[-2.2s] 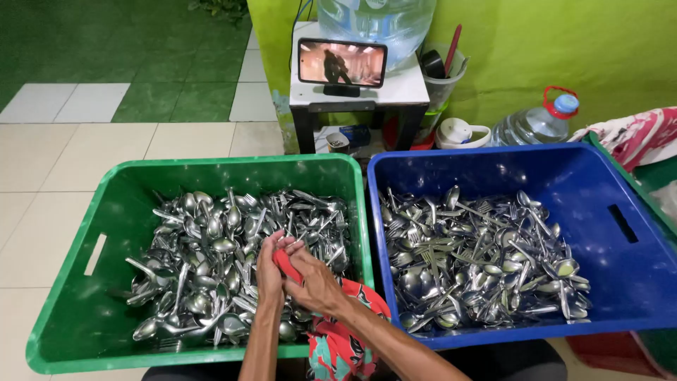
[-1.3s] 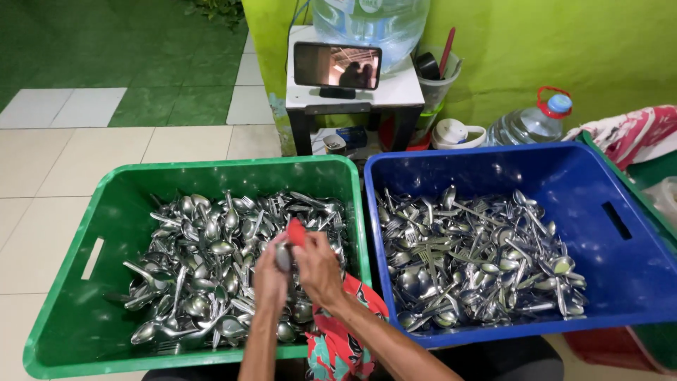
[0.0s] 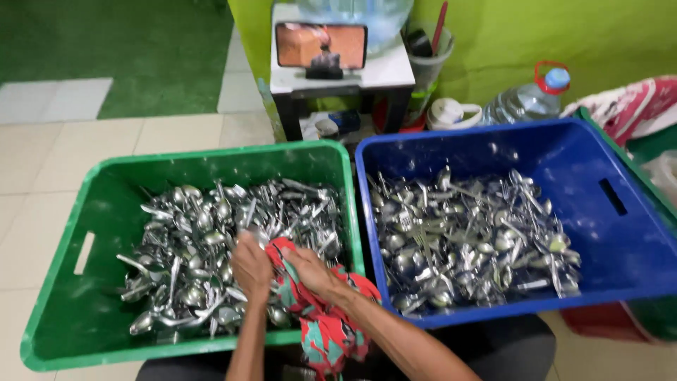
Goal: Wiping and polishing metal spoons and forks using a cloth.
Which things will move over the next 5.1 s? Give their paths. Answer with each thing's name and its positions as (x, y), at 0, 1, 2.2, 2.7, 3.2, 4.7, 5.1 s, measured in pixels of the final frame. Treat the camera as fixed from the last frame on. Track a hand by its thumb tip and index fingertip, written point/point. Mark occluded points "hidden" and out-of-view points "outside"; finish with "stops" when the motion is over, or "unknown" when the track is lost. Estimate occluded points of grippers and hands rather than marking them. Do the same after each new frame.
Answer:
red and teal patterned cloth: (326, 315) (328, 337) (348, 295) (342, 315) (330, 321) (329, 308) (324, 301)
metal spoon: hidden hidden hidden (224, 234) (264, 238) (275, 233) (284, 235)
right hand: (284, 252)/(286, 270) (276, 296)/(287, 295) (277, 286)/(290, 297) (277, 283)/(284, 289) (294, 229)/(295, 218) (307, 215)/(311, 222) (309, 208)/(306, 208)

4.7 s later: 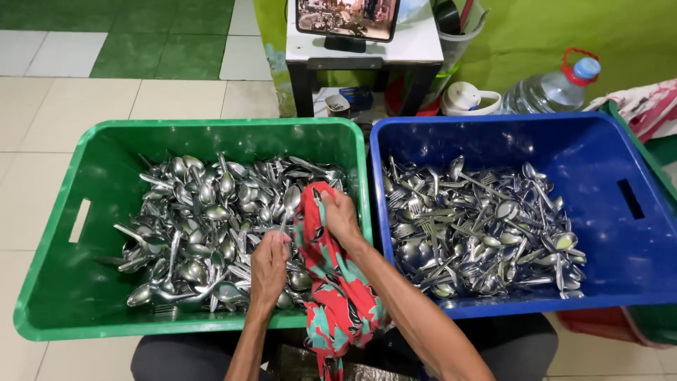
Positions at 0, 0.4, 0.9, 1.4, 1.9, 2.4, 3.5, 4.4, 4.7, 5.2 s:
red and teal patterned cloth: (336, 288) (332, 281) (337, 290) (343, 310) (341, 309) (336, 287) (340, 300) (336, 304) (332, 300) (339, 311)
metal spoon: (288, 210) (297, 213) (291, 215) (286, 226) (289, 227) (298, 215) (281, 220) (274, 222) (261, 216) hidden
left hand: (276, 238)/(290, 244) (280, 242)/(294, 248) (275, 243)/(288, 247) (280, 243)/(287, 247) (285, 245)/(291, 251) (285, 242)/(295, 249) (274, 203)/(292, 198) (269, 206)/(295, 210) (257, 199)/(283, 203) (274, 233)/(288, 238)
right hand: (320, 194)/(323, 201) (323, 186)/(319, 186) (319, 193)/(310, 205) (300, 213)/(297, 206) (297, 211)/(300, 213) (331, 187)/(327, 190) (289, 233)/(295, 235) (283, 236)/(288, 249) (282, 226)/(285, 244) (289, 253)/(290, 250)

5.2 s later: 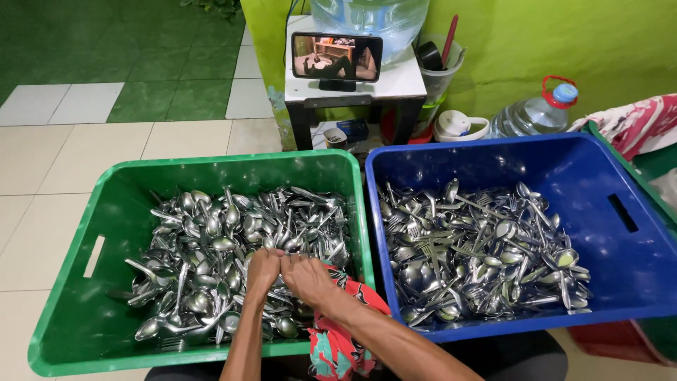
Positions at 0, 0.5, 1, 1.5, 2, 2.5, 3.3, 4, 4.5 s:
red and teal patterned cloth: (341, 333) (340, 335) (334, 305) (333, 299) (332, 308) (337, 306) (344, 332) (340, 315) (343, 330)
metal spoon: hidden hidden hidden (282, 233) (255, 232) (277, 242) (282, 253) (285, 238) (280, 251)
left hand: (275, 258)/(289, 261) (272, 244)/(291, 246) (289, 239)/(299, 254) (295, 244)/(296, 250) (276, 239)/(279, 243) (273, 262)/(287, 260) (283, 263)/(296, 274) (276, 265)/(290, 260) (283, 262)/(289, 261)
right hand: (290, 276)/(291, 273) (285, 274)/(290, 275) (303, 227)/(307, 223) (317, 224)/(313, 225) (288, 252)/(294, 255) (319, 219)/(318, 221) (292, 247)/(294, 246) (310, 223)/(314, 220) (291, 236)/(293, 235)

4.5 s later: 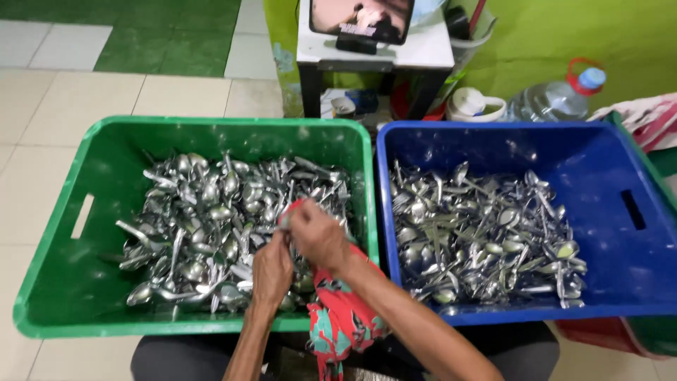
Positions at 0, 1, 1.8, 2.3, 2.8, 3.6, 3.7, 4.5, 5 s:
red and teal patterned cloth: (345, 309) (335, 299) (339, 312) (335, 304) (332, 317) (334, 311) (334, 308) (339, 302) (339, 304)
metal spoon: (284, 225) hidden (264, 230) (236, 230) (453, 184) hidden hidden hidden hidden
left hand: (286, 237)/(292, 237) (285, 212)/(296, 217) (250, 221)/(273, 220) (209, 214)/(230, 216) (305, 174)/(304, 166) (270, 213)/(278, 219) (266, 226)/(275, 232) (259, 244)/(273, 253) (273, 247)/(280, 260)
right hand: (296, 211)/(299, 211) (287, 238)/(290, 248) (275, 264)/(287, 268) (276, 251)/(292, 263) (293, 269)/(302, 270) (290, 259)/(302, 256) (289, 255)/(303, 254) (312, 203)/(308, 198) (299, 210)/(297, 205)

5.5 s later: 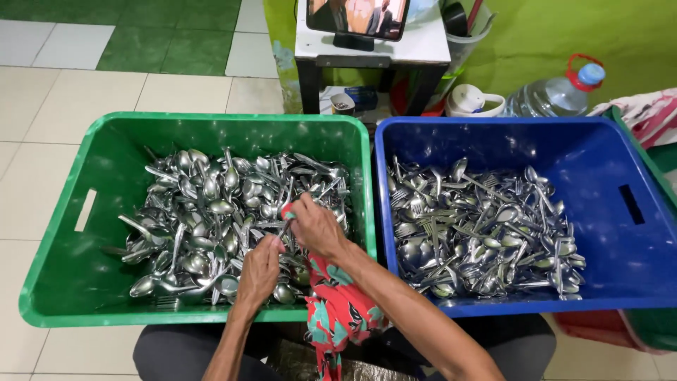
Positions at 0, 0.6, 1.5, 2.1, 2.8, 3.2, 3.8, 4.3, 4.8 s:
red and teal patterned cloth: (341, 302) (337, 281) (338, 296) (335, 295) (334, 284) (334, 283) (338, 294) (333, 290) (338, 292)
metal spoon: (282, 231) (290, 203) (283, 217) (295, 218) (312, 205) (309, 196) (297, 191) (305, 198) (307, 197)
left hand: (275, 242)/(282, 254) (264, 237)/(279, 243) (274, 243)/(279, 249) (280, 240)/(283, 248) (303, 250)/(304, 252) (294, 233)/(303, 249) (292, 230)/(295, 247) (298, 238)/(302, 252) (308, 236)/(305, 252)
right hand: (299, 213)/(297, 208) (325, 185)/(323, 185) (299, 201)/(294, 200) (308, 195)/(310, 201) (315, 195)/(321, 201) (306, 195)/(312, 207) (284, 217)/(293, 227) (301, 208)/(307, 217) (299, 202)/(304, 210)

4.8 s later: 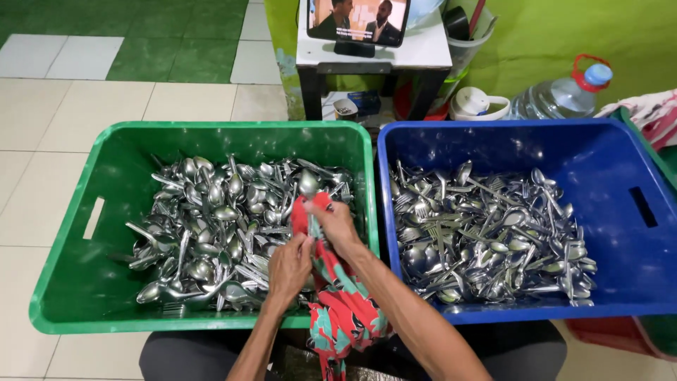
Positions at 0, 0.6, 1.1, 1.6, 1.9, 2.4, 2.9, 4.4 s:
red and teal patterned cloth: (341, 298) (336, 296) (339, 294) (337, 304) (339, 315) (344, 308) (341, 305) (331, 305)
metal spoon: (309, 203) (304, 197) (310, 195) (273, 227) (280, 232) (291, 225) (303, 217) (267, 229)
left hand: (311, 243)/(307, 259) (302, 242)/(308, 260) (309, 246)/(303, 253) (264, 217)/(280, 209) (262, 222)/(281, 216) (281, 229)/(294, 223) (303, 237)/(290, 213) (238, 213)/(257, 217)
right hand: (301, 209)/(306, 216) (294, 214)/(303, 224) (309, 205)/(315, 218) (288, 249)/(296, 256) (288, 253)/(288, 246) (301, 219)/(289, 205) (306, 211)/(306, 206) (281, 253)/(290, 264)

